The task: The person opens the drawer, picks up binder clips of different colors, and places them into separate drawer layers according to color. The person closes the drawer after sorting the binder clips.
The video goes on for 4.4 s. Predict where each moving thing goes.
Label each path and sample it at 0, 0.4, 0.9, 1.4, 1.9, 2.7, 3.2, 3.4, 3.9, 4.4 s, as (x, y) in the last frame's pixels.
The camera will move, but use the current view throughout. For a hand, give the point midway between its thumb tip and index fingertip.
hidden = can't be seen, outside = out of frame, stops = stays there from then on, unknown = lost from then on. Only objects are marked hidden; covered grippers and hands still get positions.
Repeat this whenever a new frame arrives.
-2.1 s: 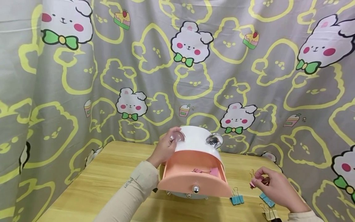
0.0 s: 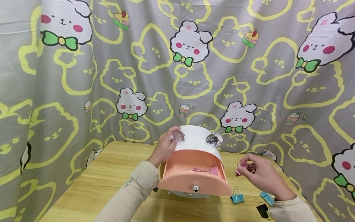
small pink binder clip: (239, 171) (235, 170) (230, 168) (223, 166) (217, 167) (210, 167) stops
left hand: (179, 135) (179, 134) (179, 135) (179, 135) (179, 135) (175, 131) (168, 147) (167, 159) (169, 166) (169, 160)
right hand: (240, 169) (237, 168) (231, 167) (223, 167) (217, 166) (222, 158) (228, 159) (227, 162) (223, 169) (222, 166)

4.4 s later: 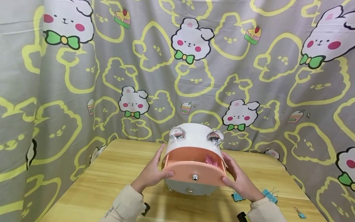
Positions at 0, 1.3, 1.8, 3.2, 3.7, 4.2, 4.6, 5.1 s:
pink drawer with silver knob: (195, 169) (194, 159) stops
left hand: (169, 157) (173, 154) (172, 155) (181, 147) stops
right hand: (222, 164) (220, 157) (220, 157) (200, 180) (190, 183) (188, 183) (188, 184) (189, 189)

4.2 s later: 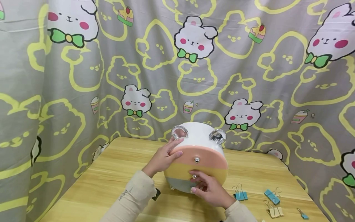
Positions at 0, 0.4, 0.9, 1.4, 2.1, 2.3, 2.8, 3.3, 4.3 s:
yellow drawer with silver knob: (194, 174) (195, 175) (195, 177) (196, 181) (196, 189) (195, 191) stops
right hand: (191, 182) (190, 183) (191, 188) (191, 197) (192, 210) (191, 215) (191, 218) (192, 218) outside

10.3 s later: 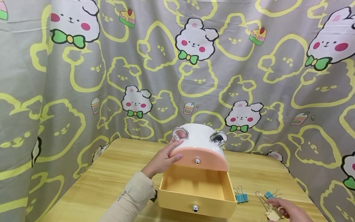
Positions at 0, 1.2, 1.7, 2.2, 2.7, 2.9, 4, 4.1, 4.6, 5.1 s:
large pale yellow binder clip: (272, 213) (264, 201) (261, 197) (260, 195) (257, 192) (255, 191) (246, 185) (245, 185) (240, 184) (236, 183)
right hand: (271, 211) (261, 199) (258, 195) (256, 194) (252, 192) (250, 190) (243, 187) (242, 187) (236, 186) (232, 185)

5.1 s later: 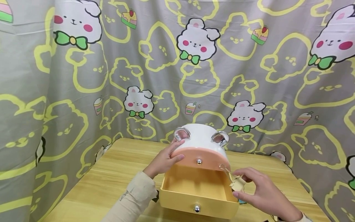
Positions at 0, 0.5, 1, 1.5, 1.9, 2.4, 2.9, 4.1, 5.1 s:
large pale yellow binder clip: (237, 184) (233, 183) (230, 183) (228, 184) (227, 184) (225, 187) (223, 186) (214, 196) (214, 196)
right hand: (233, 186) (229, 184) (227, 185) (225, 187) (223, 186) (222, 186) (222, 186) (227, 184) (245, 184)

